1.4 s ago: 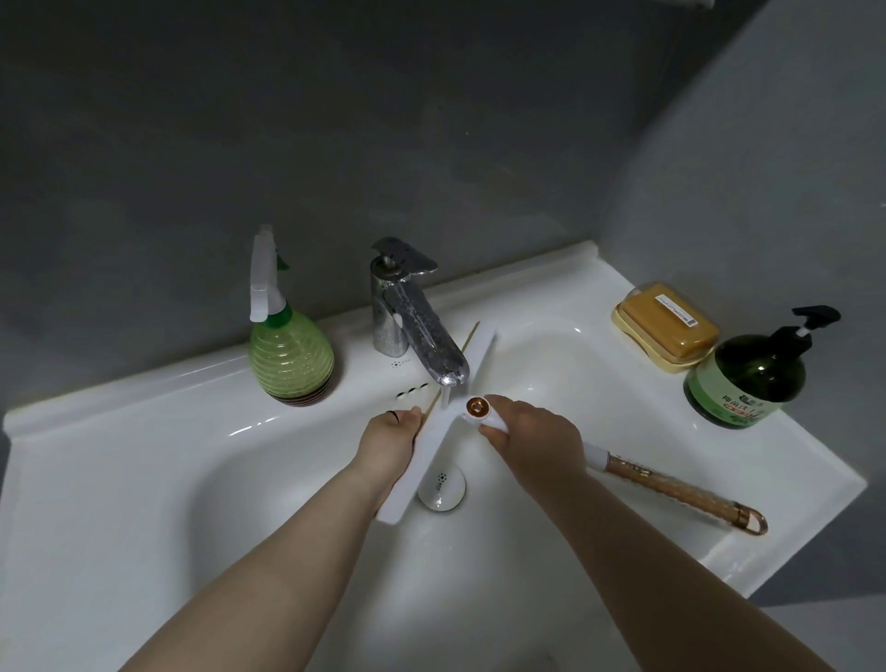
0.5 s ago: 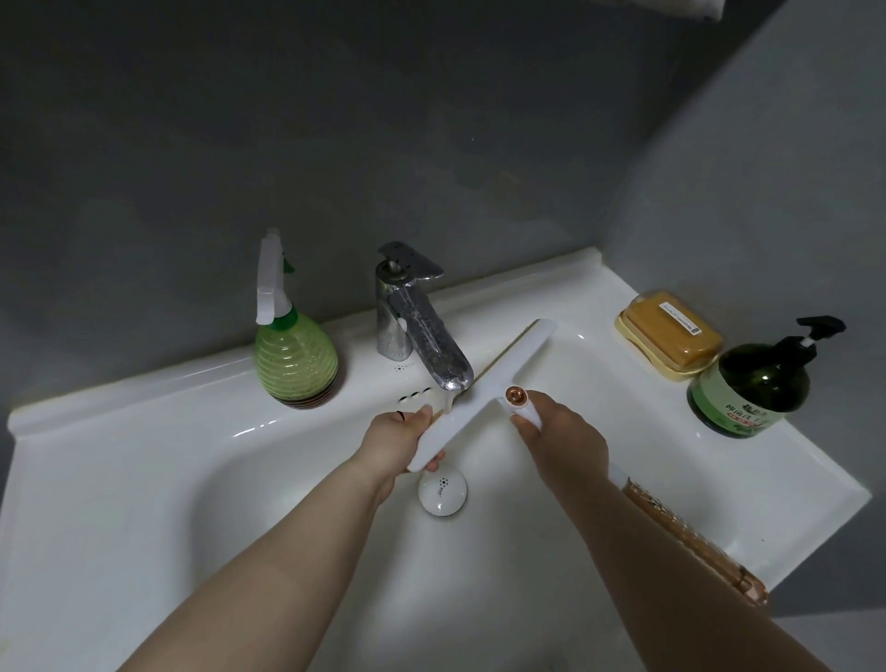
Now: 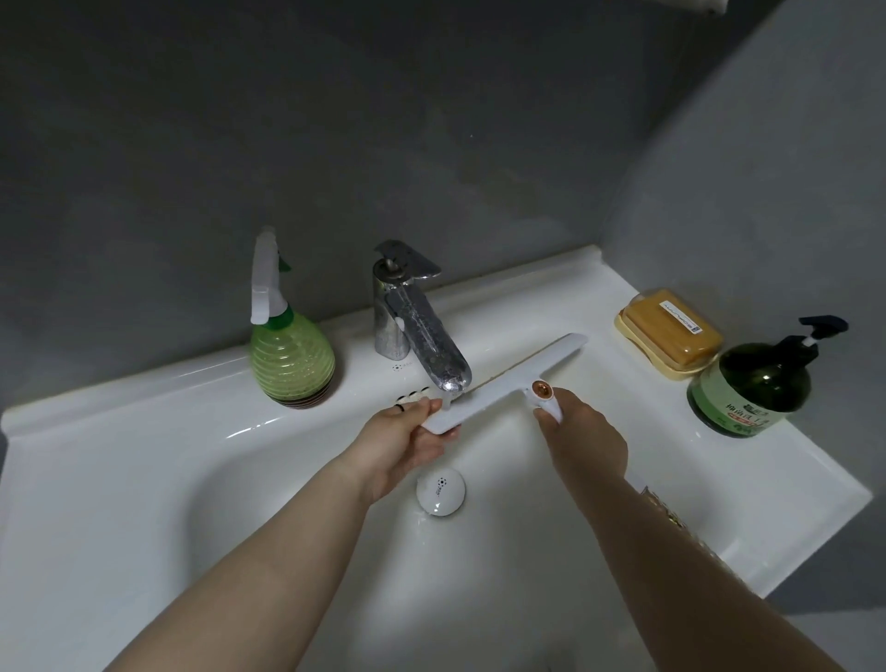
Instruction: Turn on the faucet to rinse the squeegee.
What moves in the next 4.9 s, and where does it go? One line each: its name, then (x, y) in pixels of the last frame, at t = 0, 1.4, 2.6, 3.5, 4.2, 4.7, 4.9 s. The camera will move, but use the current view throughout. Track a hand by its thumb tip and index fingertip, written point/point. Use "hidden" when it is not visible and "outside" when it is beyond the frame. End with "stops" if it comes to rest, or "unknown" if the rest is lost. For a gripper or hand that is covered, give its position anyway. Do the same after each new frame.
white squeegee with copper handle: (544, 395) (493, 438) (470, 523) (429, 438) (439, 431) (460, 425) (472, 408)
left hand: (431, 400)/(451, 405) (467, 418)/(452, 421) (447, 380)/(454, 390) (388, 416)/(401, 428) (424, 417)/(429, 422) (417, 410)/(440, 425) (430, 382)/(445, 401)
right hand: (544, 396)/(546, 402) (494, 444)/(488, 422) (473, 523)/(459, 494) (421, 444)/(436, 434) (433, 433)/(444, 443) (456, 424)/(469, 426) (461, 405)/(490, 432)

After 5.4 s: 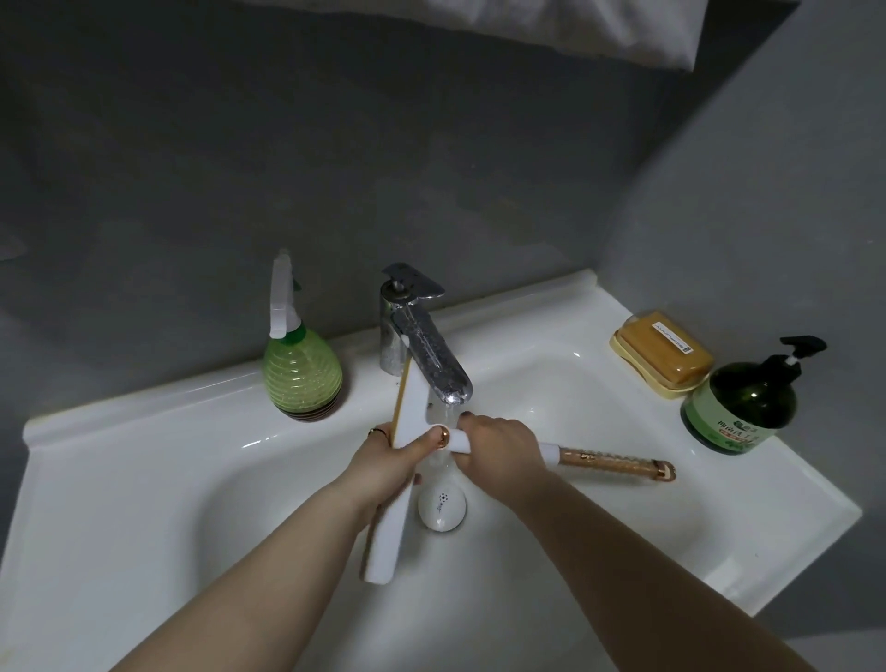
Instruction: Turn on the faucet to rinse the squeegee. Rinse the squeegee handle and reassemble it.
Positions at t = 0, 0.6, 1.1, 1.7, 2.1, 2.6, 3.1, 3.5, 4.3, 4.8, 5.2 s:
white squeegee with copper handle: (451, 439) (429, 480) (429, 457) (430, 460) (420, 470) (362, 501) (375, 498) (361, 496) (382, 493) (427, 544) (437, 545)
left hand: (440, 427)/(428, 432) (401, 492)/(389, 489) (410, 484)/(415, 418) (423, 477)/(416, 457) (417, 481)/(418, 444) (363, 508)/(360, 470) (391, 506)/(374, 491) (376, 504)/(357, 514) (401, 499)/(369, 491) (445, 567)/(427, 541) (394, 617)/(359, 549)
right hand: (453, 436)/(461, 437) (467, 480)/(468, 464) (441, 452)/(428, 440) (472, 419)/(457, 437) (444, 404)/(431, 429) (449, 406)/(452, 405) (451, 390)/(443, 401) (431, 397)/(430, 398) (424, 307)/(418, 280) (483, 458)/(478, 465) (594, 448)/(579, 473)

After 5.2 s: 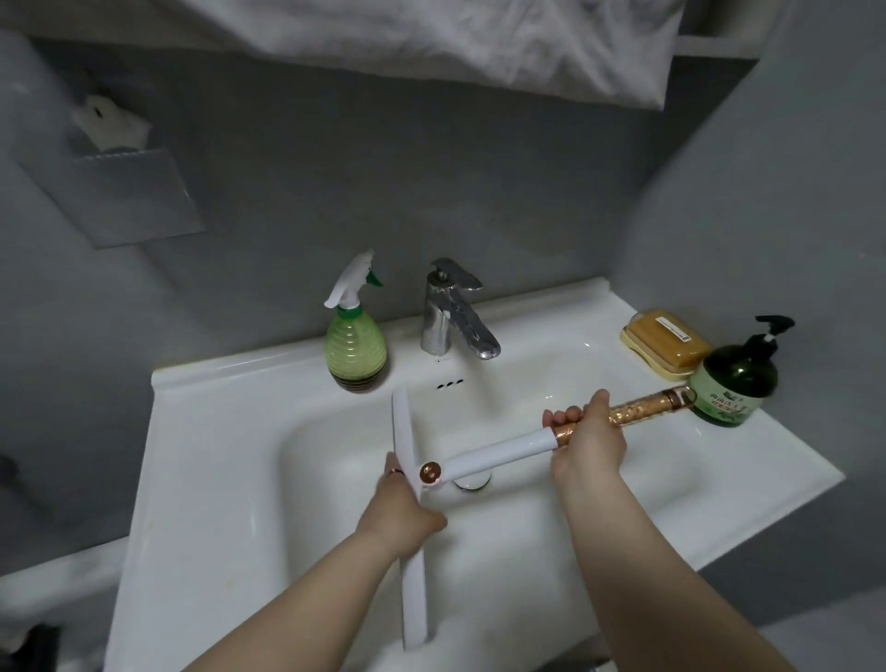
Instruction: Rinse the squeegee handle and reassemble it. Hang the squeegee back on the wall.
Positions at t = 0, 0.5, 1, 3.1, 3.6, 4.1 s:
white squeegee with copper handle: (471, 463) (496, 493) (478, 464) hidden hidden hidden
left hand: (436, 518)/(407, 474) (423, 523)/(473, 465) (417, 518)/(482, 472) unknown
right hand: (596, 389)/(582, 404) (584, 387)/(574, 404) (525, 350)/(502, 367) unknown

